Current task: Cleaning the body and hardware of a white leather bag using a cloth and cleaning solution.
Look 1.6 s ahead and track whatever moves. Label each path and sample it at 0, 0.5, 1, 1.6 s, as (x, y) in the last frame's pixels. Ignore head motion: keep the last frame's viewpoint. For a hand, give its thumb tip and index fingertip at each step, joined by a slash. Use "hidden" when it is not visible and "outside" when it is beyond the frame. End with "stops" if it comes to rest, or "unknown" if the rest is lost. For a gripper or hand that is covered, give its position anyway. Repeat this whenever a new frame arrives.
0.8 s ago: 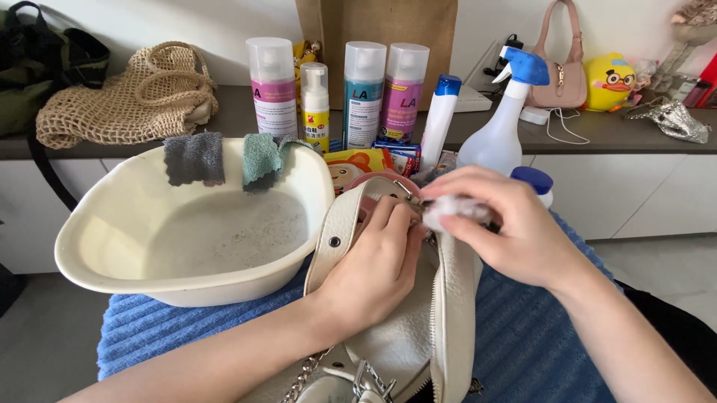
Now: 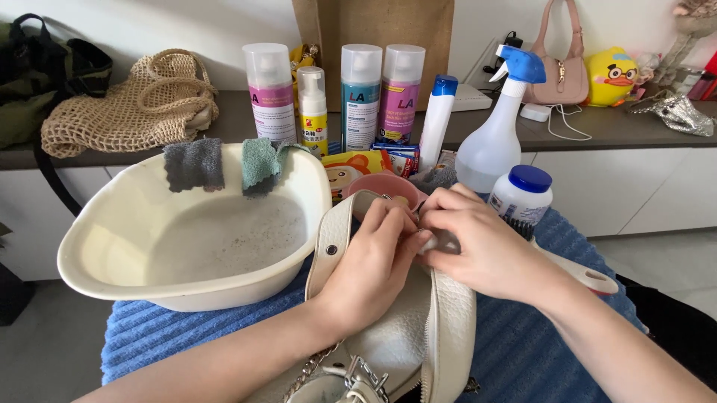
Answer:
white leather bag: (398, 319) (395, 324) (399, 326) (385, 326)
small white cleaning wipe: (437, 241) (434, 219) (432, 232) (430, 232)
left hand: (420, 234)/(410, 238) (441, 254)/(422, 220) (438, 249)/(425, 228) (434, 235)/(426, 214)
right hand: (423, 251)/(427, 248) (413, 220)/(427, 245) (418, 214)/(426, 235) (448, 213)/(434, 211)

